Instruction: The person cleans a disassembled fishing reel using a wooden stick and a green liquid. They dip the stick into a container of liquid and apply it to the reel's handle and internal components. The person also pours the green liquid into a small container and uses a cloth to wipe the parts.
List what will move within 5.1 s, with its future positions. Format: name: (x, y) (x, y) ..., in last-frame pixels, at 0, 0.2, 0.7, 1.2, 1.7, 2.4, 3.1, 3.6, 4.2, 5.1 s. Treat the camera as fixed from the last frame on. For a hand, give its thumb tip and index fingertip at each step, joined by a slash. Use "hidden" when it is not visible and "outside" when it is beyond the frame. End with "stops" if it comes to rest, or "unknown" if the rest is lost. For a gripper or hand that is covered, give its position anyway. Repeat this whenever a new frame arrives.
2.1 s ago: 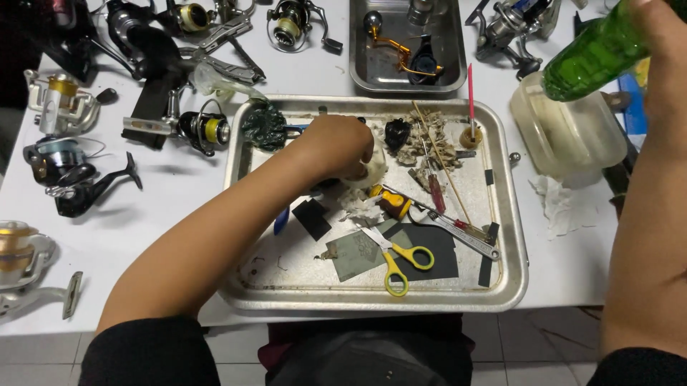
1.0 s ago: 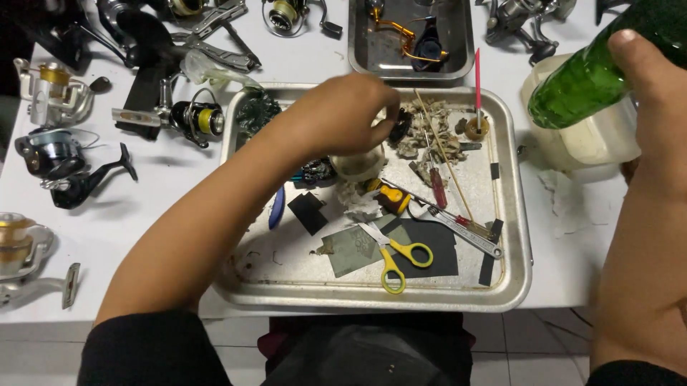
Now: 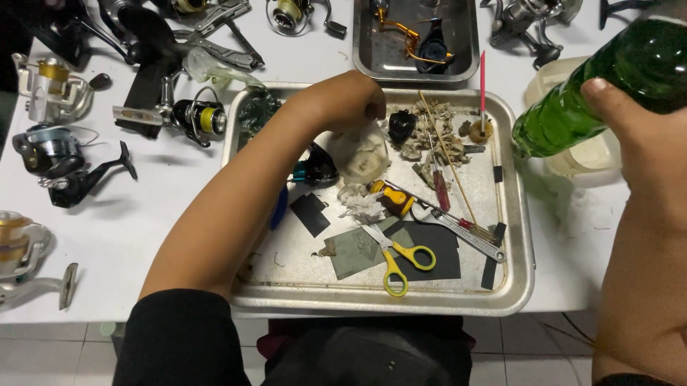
plastic bottle of green liquid: (606, 86) (599, 87) (582, 90) (558, 97) (471, 124) (454, 115) (448, 85) (483, 71) (493, 84) (504, 46)
blue bottle cap: hidden hidden hidden (631, 24) (493, 32) outside outside (291, 125) (288, 134) (283, 149)
small translucent plastic cup: (360, 153) (360, 153) (360, 153) (360, 153) (360, 153) (360, 153) (360, 153) (360, 153) (362, 140) (407, 0)
left hand: (358, 114)/(379, 118) (354, 114)/(381, 112) (351, 139)/(356, 117) (388, 90)/(392, 65) (507, 46)/outside (477, 17)/outside outside (300, 139)/(304, 127) (330, 167)/(354, 157) (384, 31)/(374, 31)
right hand: (593, 80)/(637, 43) (588, 82)/(627, 46) (556, 87)/(622, 30) (511, 106)/(590, 45) (443, 138)/(471, 66) (420, 121)/(454, 45) (416, 107)/(451, 24) (448, 96)/(486, 11) (461, 108)/(497, 37) (477, 71)/outside

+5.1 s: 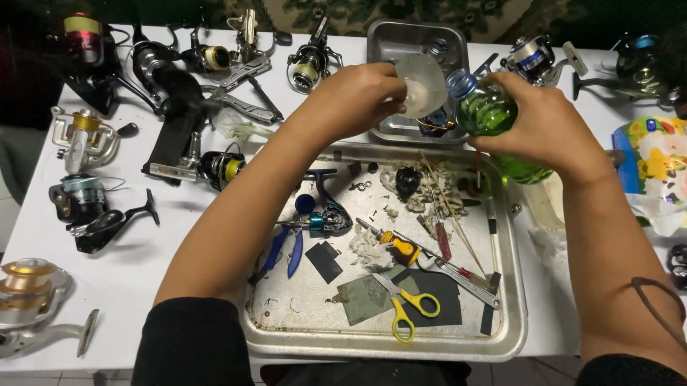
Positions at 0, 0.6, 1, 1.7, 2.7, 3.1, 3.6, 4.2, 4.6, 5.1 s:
plastic bottle of green liquid: (500, 127) (501, 130) (502, 134) (502, 138) (502, 140) (500, 140) (507, 120) (541, 126) (549, 136) (553, 143)
small translucent plastic cup: (420, 86) (424, 93) (425, 97) (426, 100) (426, 102) (426, 100) (412, 100) (400, 94) (403, 98) (405, 100)
left hand: (399, 108)/(390, 106) (406, 112)/(397, 112) (408, 114)/(400, 113) (407, 116)/(401, 115) (408, 118)/(402, 116) (409, 116)/(403, 115) (399, 116)/(391, 116) (384, 111)/(381, 111) (387, 113)/(383, 114) (387, 116)/(386, 119)
right hand: (478, 145)/(488, 80) (477, 148)/(489, 80) (478, 151)/(489, 84) (479, 157)/(488, 92) (475, 159)/(486, 92) (475, 159)/(486, 92) (488, 138)/(518, 58) (507, 146)/(544, 73) (512, 158)/(557, 78) (514, 168)/(559, 85)

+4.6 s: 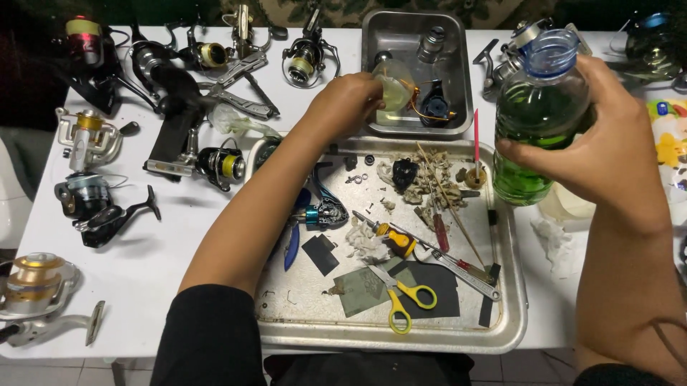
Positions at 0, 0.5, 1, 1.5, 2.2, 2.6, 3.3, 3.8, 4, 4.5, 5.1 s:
plastic bottle of green liquid: (539, 120) (542, 127) (539, 136) (532, 136) (511, 136) (505, 141) (465, 152) (462, 145) (459, 141) (449, 134) (432, 129)
blue bottle cap: (303, 197) (303, 197) (303, 197) (303, 197) (303, 197) (299, 194) (447, 81) (457, 93) (448, 87) (432, 83) (417, 83)
small translucent plastic cup: (392, 87) (393, 89) (396, 101) (402, 113) stops
left hand: (381, 104)/(377, 105) (382, 107)/(380, 110) (385, 119)/(385, 118) (355, 109)/(361, 98) (335, 160)/(345, 156) (298, 201)/(305, 187) (460, 101)/(464, 61) (413, 99)/(486, 90) (478, 86)/(420, 81) (447, 87)/(426, 78) (440, 78)/(399, 88)
right hand: (502, 144)/(546, 60) (503, 154)/(548, 67) (500, 163)/(548, 82) (495, 164)/(539, 88) (479, 152)/(521, 96) (472, 160)/(519, 110) (436, 172)/(472, 99) (437, 166)/(465, 97) (435, 163)/(464, 87) (431, 161)/(467, 89) (411, 154)/(457, 85)

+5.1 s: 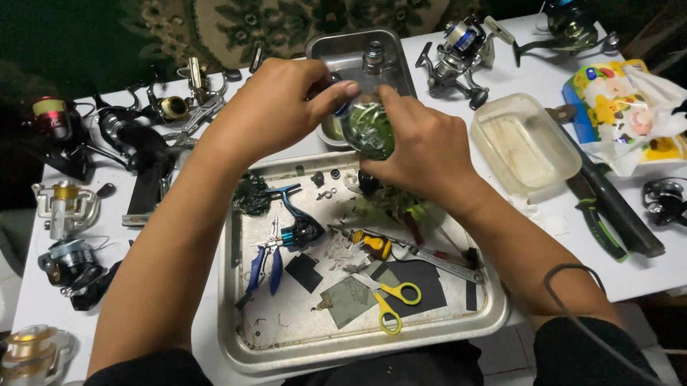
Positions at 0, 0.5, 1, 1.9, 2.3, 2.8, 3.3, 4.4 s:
plastic bottle of green liquid: (371, 133) (371, 127) (548, 36) (582, 42) (536, 73) stops
blue bottle cap: (338, 96) (338, 88) (439, 51) outside hidden hidden hidden hidden
small translucent plastic cup: (337, 128) (337, 128) (337, 128) (337, 128) (342, 113) stops
black reel rotor with gold bail: (382, 110) (382, 110) (382, 110) (382, 110) (381, 107) (379, 85) (376, 80) (376, 80)
left hand: (357, 88)/(328, 103) (348, 96)/(341, 95) (297, 90)/(300, 69) (344, 141)/(345, 125) (343, 144)/(343, 135) (345, 143)/(343, 133) (301, 151)/(302, 140) (300, 153)/(303, 143)
right hand: (359, 159)/(382, 90) (362, 157)/(380, 84) (530, 4)/outside outside (394, 122)/(393, 119) (388, 93)/(382, 81) (353, 174)/(350, 169) (338, 196)/(340, 185)

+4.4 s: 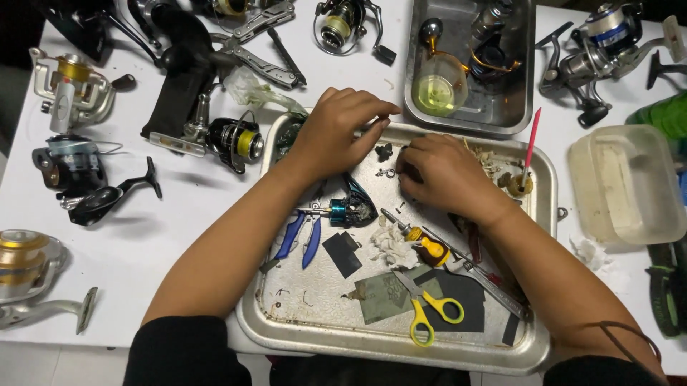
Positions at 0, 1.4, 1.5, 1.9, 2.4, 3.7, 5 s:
left hand: (389, 124)/(398, 112) (377, 123)/(392, 112) stops
right hand: (403, 182)/(409, 170) (449, 85)/(446, 89) (446, 85)/(450, 92) (458, 77)/(443, 69) (403, 179)/(403, 168) (457, 97)/(456, 99) (409, 160)/(409, 147)

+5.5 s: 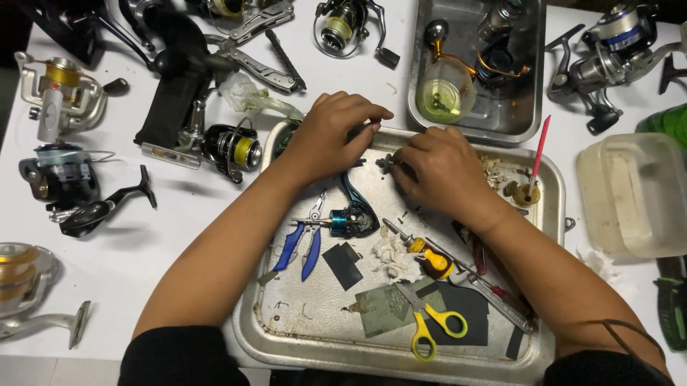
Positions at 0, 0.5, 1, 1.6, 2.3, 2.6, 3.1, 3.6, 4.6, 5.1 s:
small dark metal gear: (385, 163) (409, 138) (412, 144) (415, 147) (415, 148) (414, 147) (415, 149) (415, 155) stops
left hand: (377, 126)/(389, 115) (395, 146)/(402, 126) (401, 147)/(403, 137) (404, 148)/(405, 142) (406, 152)/(408, 142) (406, 151)/(407, 142) (407, 153)/(408, 143) (409, 156)/(411, 145) (409, 161)/(407, 139) (409, 160)/(405, 144)
right hand: (396, 170)/(403, 163) (416, 141)/(417, 137) (420, 145)/(420, 143) (421, 147)/(420, 144) (421, 148)/(423, 144) (421, 148)/(422, 145) (420, 150)/(418, 143) (413, 163)/(415, 140) (419, 167)/(422, 141) (418, 169)/(421, 142)

